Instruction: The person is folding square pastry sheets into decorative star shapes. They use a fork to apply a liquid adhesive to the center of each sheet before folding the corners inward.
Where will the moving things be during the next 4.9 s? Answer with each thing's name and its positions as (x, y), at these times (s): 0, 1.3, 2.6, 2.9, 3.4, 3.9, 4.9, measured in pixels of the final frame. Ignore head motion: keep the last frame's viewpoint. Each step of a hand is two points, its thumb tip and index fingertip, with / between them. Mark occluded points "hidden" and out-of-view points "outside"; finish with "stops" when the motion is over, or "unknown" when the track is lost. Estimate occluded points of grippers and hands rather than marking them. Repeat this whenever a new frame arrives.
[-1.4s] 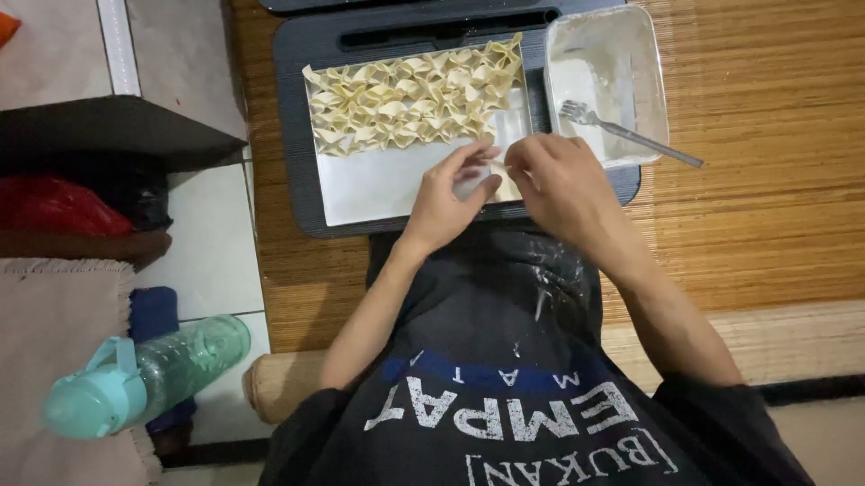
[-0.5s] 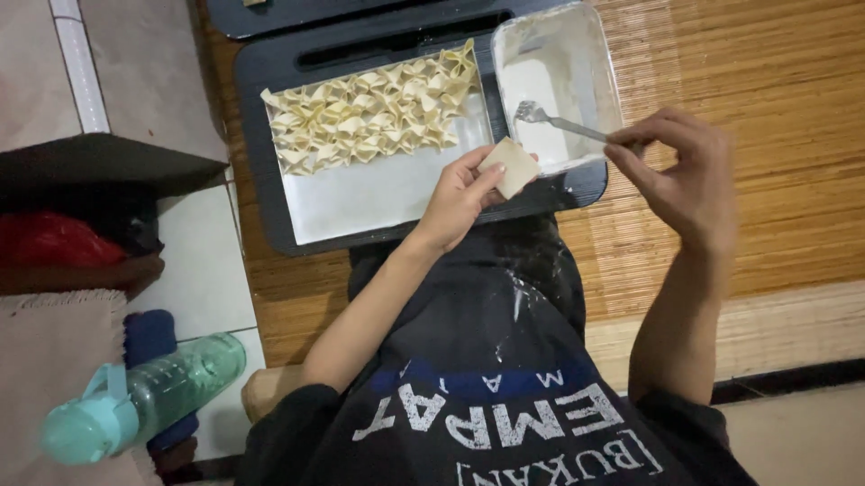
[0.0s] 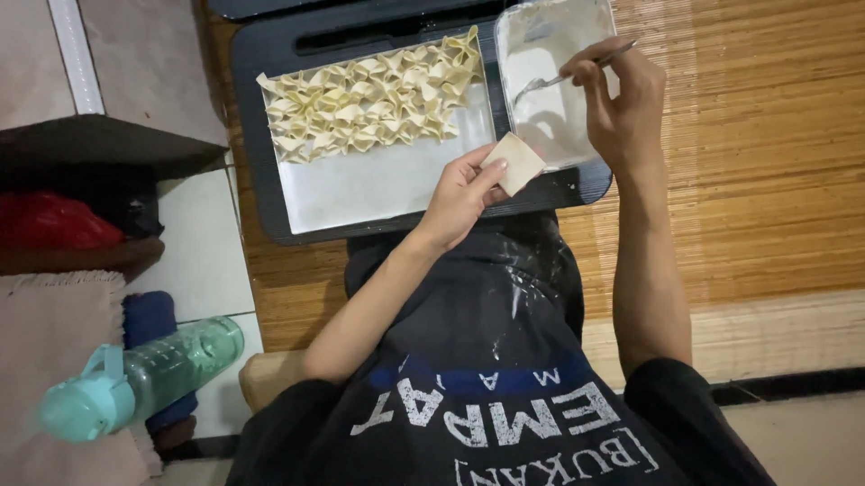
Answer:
metal fork: (573, 73) (622, 75) (634, 66) (648, 91) (587, 135) (584, 136) (594, 123)
square pastry sheet: (514, 163) (504, 162) (508, 162) (505, 157) (508, 160) (503, 165) (496, 148)
left hand: (501, 166)/(516, 147) (495, 164)/(513, 138) (497, 165)/(516, 142) (491, 163)/(508, 137) (479, 167)/(504, 142) (480, 168)/(506, 147) (471, 158)/(493, 127)
right hand: (569, 58)/(569, 66) (644, 45)/(620, 55) (667, 40)/(647, 42) (725, 71)/(706, 75) (649, 110)/(637, 106) (641, 107)/(633, 103) (661, 104)/(645, 103)

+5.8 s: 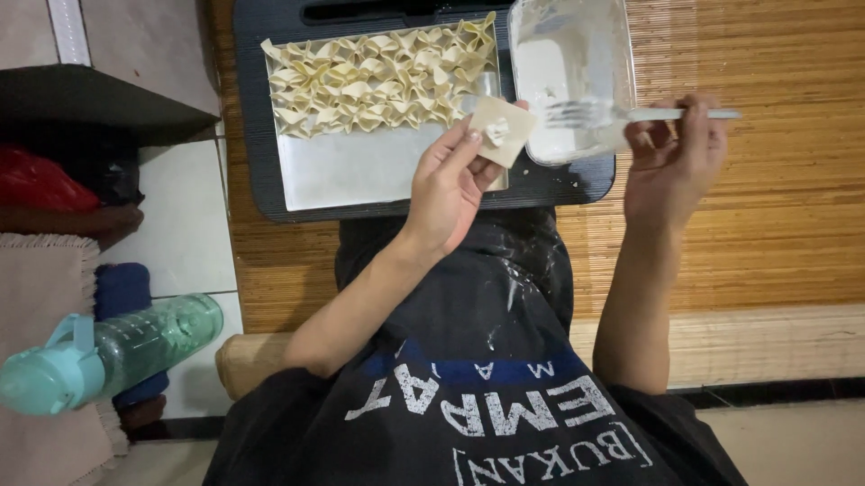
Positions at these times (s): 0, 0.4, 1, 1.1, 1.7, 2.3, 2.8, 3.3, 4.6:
metal fork: (641, 115) (662, 97) (635, 74) (636, 73) (645, 75) (642, 101) (607, 123) (651, 103) (567, 144)
square pastry sheet: (499, 131) (489, 129) (510, 128) (510, 127) (512, 128) (512, 129) (518, 135) (496, 121) (416, 155)
left hand: (474, 138)/(495, 114) (470, 138)/(490, 109) (492, 136)/(512, 109) (493, 134)/(513, 107) (492, 135)/(511, 109) (485, 138)/(508, 109) (488, 145)/(514, 115) (471, 131)/(493, 91) (418, 189)/(395, 118)
right hand: (699, 106)/(686, 100) (705, 93)/(699, 93) (654, 49)/(654, 46) (659, 45)/(657, 46) (688, 43)/(696, 43) (714, 94)/(696, 96) (666, 103)/(659, 98) (708, 95)/(698, 87) (438, 166)/(437, 157)

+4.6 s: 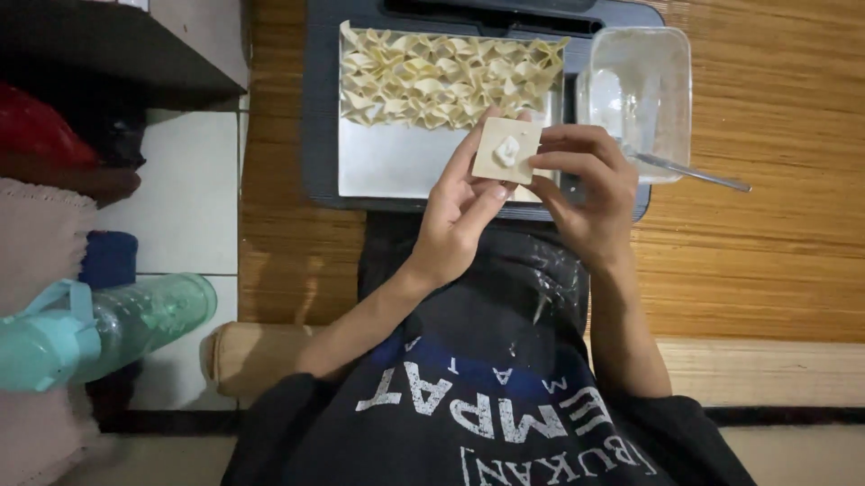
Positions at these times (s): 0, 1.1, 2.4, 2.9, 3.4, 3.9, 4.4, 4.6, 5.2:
square pastry sheet: (507, 150) (525, 193) (541, 211) (552, 213) (566, 177) (554, 174) (544, 188) (542, 195) (545, 208)
left hand: (504, 184)/(493, 110) (533, 207)/(509, 129) (552, 215)/(518, 137) (551, 212)/(517, 144) (555, 215)/(540, 160) (552, 201)/(534, 177) (524, 196)/(540, 168) (516, 190)/(521, 159) (526, 206)/(537, 186)
right hand: (524, 165)/(530, 156) (534, 201)/(547, 194) (558, 219)/(564, 205) (541, 222)/(559, 206) (562, 181)/(574, 165) (549, 205)/(553, 191) (572, 183)/(576, 182) (579, 185)/(580, 204) (568, 204)/(561, 204)

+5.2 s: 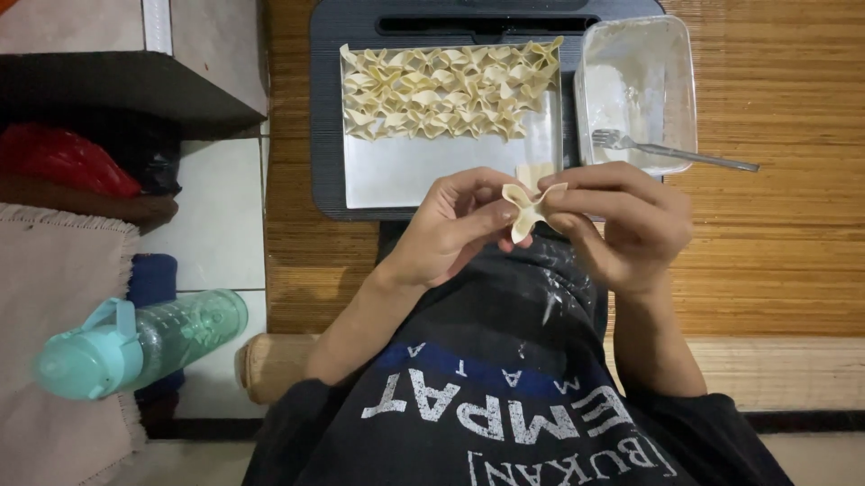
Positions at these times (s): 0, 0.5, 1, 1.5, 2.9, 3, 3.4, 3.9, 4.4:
square pastry sheet: (530, 209) (528, 199) (526, 194) (524, 193) (521, 185) (527, 180) (529, 199) (516, 194) (500, 192)
left hand: (514, 209)/(524, 189) (505, 200)/(514, 183) (505, 194)/(510, 177) (514, 191)/(517, 178) (517, 188)/(509, 179) (516, 192)/(513, 177) (531, 196)/(500, 169) (510, 187)/(487, 176) (491, 197)/(466, 164)
right hand: (548, 203)/(543, 204) (572, 194)/(573, 170) (544, 208)/(553, 189) (525, 224)/(538, 196) (513, 208)/(537, 182) (518, 196)/(537, 177) (526, 195)/(534, 185) (522, 197)/(535, 165) (503, 196)/(513, 187)

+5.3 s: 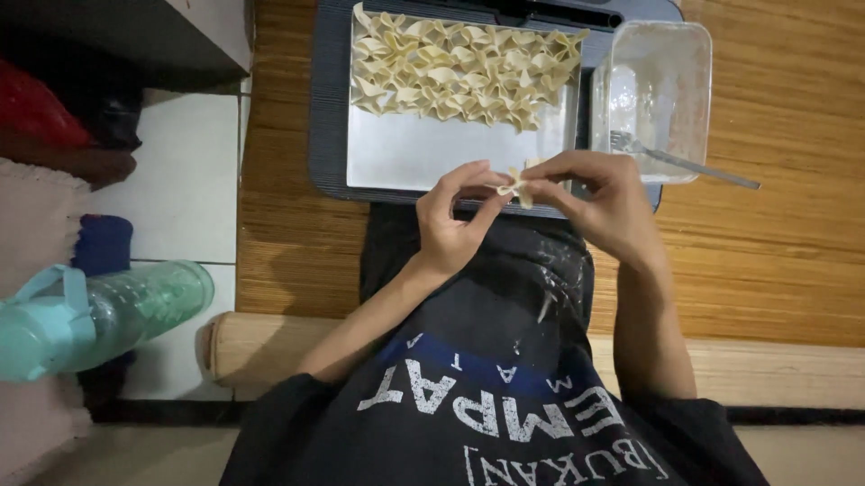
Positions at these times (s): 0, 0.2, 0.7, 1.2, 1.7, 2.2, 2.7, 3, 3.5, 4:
metal fork: (681, 162) (681, 162) (681, 162) (681, 162) (681, 162) (688, 163) (657, 174) (664, 166) (668, 147) (672, 142)
square pastry sheet: (519, 185) (551, 136) (556, 116) (558, 115) (568, 122) stops
left hand: (513, 189)/(491, 158) (492, 179)/(472, 139) (487, 188)/(481, 153) (490, 189)/(487, 156) (496, 191)/(498, 161) (536, 190)/(554, 157) (533, 200)/(552, 172) (533, 194)/(558, 167) (532, 183)/(553, 165) (549, 192)/(548, 182)
right hand: (530, 187)/(525, 177) (561, 140)/(563, 136) (569, 103)/(571, 110) (578, 109)/(568, 117) (638, 45)/(646, 20) (719, 178)/(738, 151) (701, 210)/(711, 187) (697, 190)/(716, 168) (675, 146)/(681, 144) (683, 140)/(682, 139)

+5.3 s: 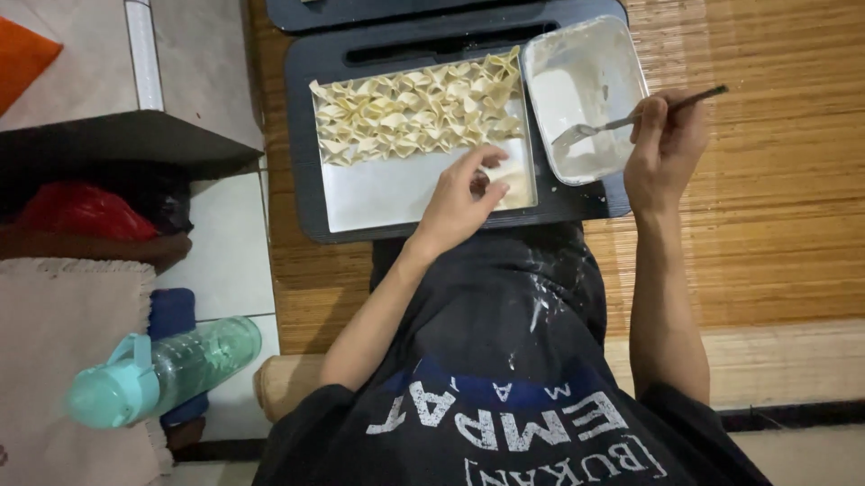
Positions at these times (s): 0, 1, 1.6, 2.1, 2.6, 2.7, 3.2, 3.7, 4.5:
metal fork: (638, 117) (627, 105) (626, 107) (628, 106) (677, 96) (686, 96) (669, 118) (634, 133) (624, 127)
square pastry sheet: (508, 188) (512, 69) (514, 70) (513, 71) (509, 72) (507, 72) (534, 124) (537, 144) (534, 139)
left hand: (501, 189)/(505, 159) (532, 134)/(523, 75) (526, 124)/(524, 75) (526, 125)/(522, 76) (528, 124)/(520, 75) (529, 124)/(518, 75) (529, 145)/(536, 113) (518, 156)/(502, 86) (510, 153)/(504, 96)
right hand: (652, 96)/(648, 103) (637, 82)/(643, 73) (639, 84)/(652, 73) (652, 83)/(664, 78) (723, 76)/(733, 65) (735, 77)/(750, 67) (732, 109)/(717, 113) (683, 125)/(690, 115) (680, 123)/(686, 108)

